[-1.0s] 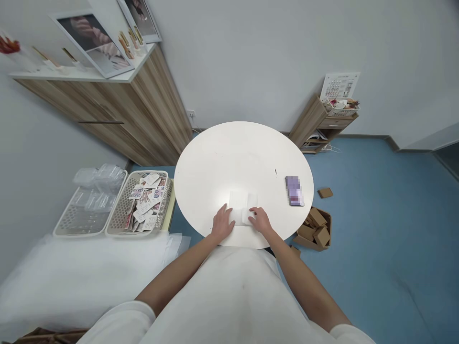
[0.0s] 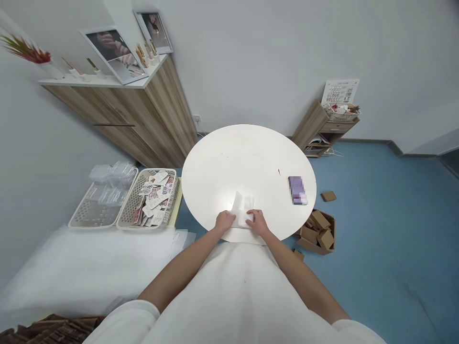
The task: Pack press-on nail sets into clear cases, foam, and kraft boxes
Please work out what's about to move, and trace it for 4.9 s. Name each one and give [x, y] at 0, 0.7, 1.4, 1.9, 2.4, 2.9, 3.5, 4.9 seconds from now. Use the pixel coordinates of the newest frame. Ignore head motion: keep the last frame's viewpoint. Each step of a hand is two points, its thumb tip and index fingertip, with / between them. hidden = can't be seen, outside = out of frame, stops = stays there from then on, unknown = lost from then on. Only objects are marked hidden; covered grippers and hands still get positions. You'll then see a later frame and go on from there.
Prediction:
foam-wrapped press-on nail case: [242, 210] [245, 209] [246, 209] [247, 208] [248, 218] [246, 217] [248, 217] [200, 189]
right hand: [248, 222]/[247, 214] [248, 222]/[248, 214] [248, 216]/[249, 216] [249, 229]/[247, 212] [252, 239]/[246, 227] [250, 221]/[250, 225] [257, 229]/[257, 215] [203, 201]/[207, 190]

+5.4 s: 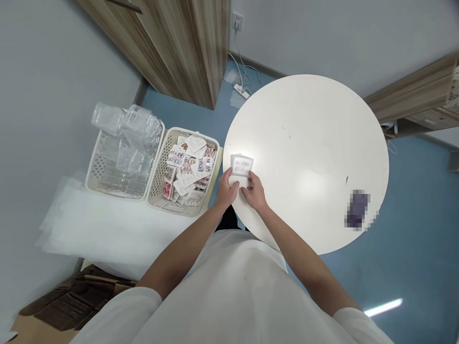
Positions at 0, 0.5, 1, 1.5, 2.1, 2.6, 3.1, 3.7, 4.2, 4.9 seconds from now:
kraft cardboard mailer box: [43, 334] [43, 334] [43, 334] [43, 334] [104, 300] [100, 298] [97, 303] [127, 292] [143, 282] [279, 207]
left hand: [236, 182]/[232, 168] [237, 191]/[224, 174] [246, 223]/[242, 211] [218, 276]/[213, 260] outside outside outside outside outside [271, 270]/[267, 254]
right hand: [243, 189]/[250, 171] [243, 203]/[253, 181] [260, 229]/[254, 219] [230, 279]/[221, 269] outside outside outside outside outside [338, 257]/[333, 236]

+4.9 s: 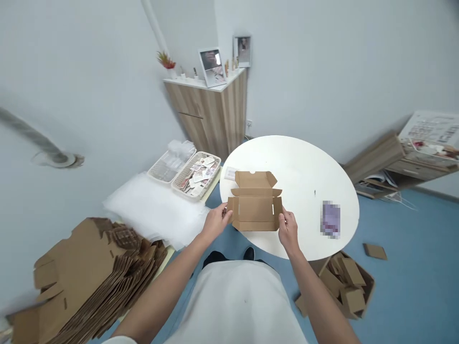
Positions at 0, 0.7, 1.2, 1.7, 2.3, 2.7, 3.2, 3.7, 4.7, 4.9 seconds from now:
kraft cardboard mailer box: [255, 203] [270, 207] [269, 208] [271, 207] [271, 204] [270, 209] [265, 210] [265, 211] [259, 215] [259, 215]
left hand: [231, 211]/[232, 206] [247, 204]/[247, 203] [251, 225]/[254, 212] [253, 228]/[262, 206] [256, 223]/[264, 197] [251, 222]/[264, 204] [238, 217]/[238, 199] [242, 210]/[245, 207] [238, 215]/[241, 211] [239, 215]/[241, 210]
right hand: [283, 215]/[281, 203] [293, 229]/[292, 220] [292, 228]/[300, 223] [293, 200]/[293, 201] [292, 203]/[290, 207] [281, 217]/[292, 206] [268, 237]/[276, 214] [263, 238]/[272, 214] [255, 245]/[265, 215] [256, 245]/[266, 215]

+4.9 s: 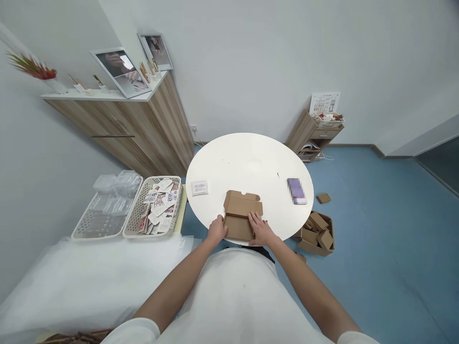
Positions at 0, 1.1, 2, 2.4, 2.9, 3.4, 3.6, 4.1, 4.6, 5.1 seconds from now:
foam-wrapped press-on nail case: [199, 187] [199, 187] [199, 187] [199, 187] [199, 187] [199, 187] [199, 187] [199, 187] [200, 187] [210, 192]
kraft cardboard mailer box: [242, 217] [242, 212] [247, 209] [253, 205] [263, 190] stops
left hand: [224, 227]/[223, 221] [234, 239]/[231, 210] [241, 236]/[234, 209] [245, 222]/[238, 213] [256, 212]/[249, 198] [256, 214]/[245, 201] [254, 214]/[244, 202] [204, 202]/[196, 198] [197, 194]/[193, 187] [205, 198]/[204, 191]
right hand: [250, 247]/[248, 214] [263, 219]/[262, 217] [259, 221]/[262, 222] [266, 218]/[267, 214] [275, 208]/[275, 200] [275, 212]/[277, 202] [276, 212]/[281, 201] [231, 205]/[230, 199] [203, 192]/[206, 187] [215, 196]/[217, 192]

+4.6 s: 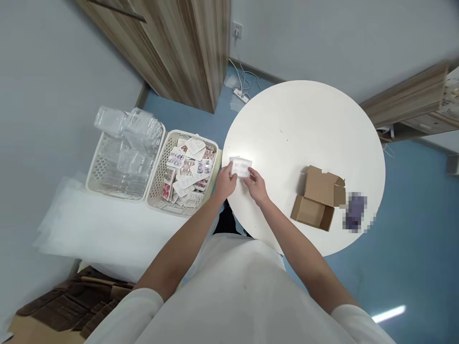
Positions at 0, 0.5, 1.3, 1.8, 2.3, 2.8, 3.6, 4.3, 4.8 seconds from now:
foam-wrapped press-on nail case: [241, 167] [254, 182] [318, 213] [314, 212] [320, 216] [320, 216] hidden hidden hidden
kraft cardboard mailer box: [318, 199] [318, 199] [318, 199] [318, 199] [318, 199] [325, 206] [314, 223] [310, 222] [315, 226]
left hand: [235, 174]/[231, 162] [246, 187]/[245, 175] [307, 215]/[308, 202] [306, 220]/[305, 206] unknown
right hand: [246, 179]/[248, 169] [260, 192]/[261, 183] [319, 226]/[319, 212] [312, 223]/[310, 213] [354, 205]/[336, 198] [368, 211]/[339, 201] [333, 242]/[324, 228] [320, 248]/[322, 229] [347, 237]/[336, 221]

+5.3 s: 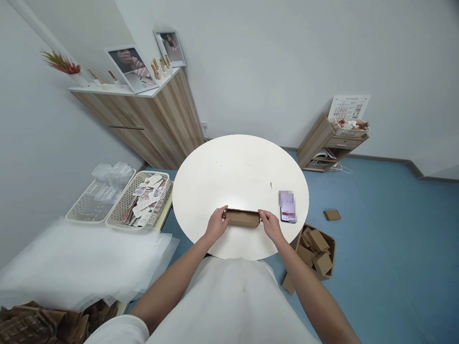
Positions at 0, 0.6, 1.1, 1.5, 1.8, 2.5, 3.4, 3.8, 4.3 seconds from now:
kraft cardboard mailer box: [242, 218] [242, 219] [239, 222] [232, 225] [234, 228] [240, 232] [313, 265] [312, 252] [312, 252]
left hand: [229, 217]/[229, 207] [226, 211]/[225, 209] [225, 219]/[227, 215] [215, 234]/[216, 224] [213, 237]/[212, 228] [222, 229]/[222, 222] [349, 261]/[339, 250] [333, 267]/[323, 251] [282, 254]/[278, 244]
right hand: [261, 212]/[257, 211] [261, 214]/[258, 212] [257, 220]/[255, 216] [242, 240]/[249, 225] [238, 246]/[250, 230] [248, 240]/[252, 233] [374, 290]/[378, 290] [349, 289]/[351, 284] [308, 260]/[305, 253]

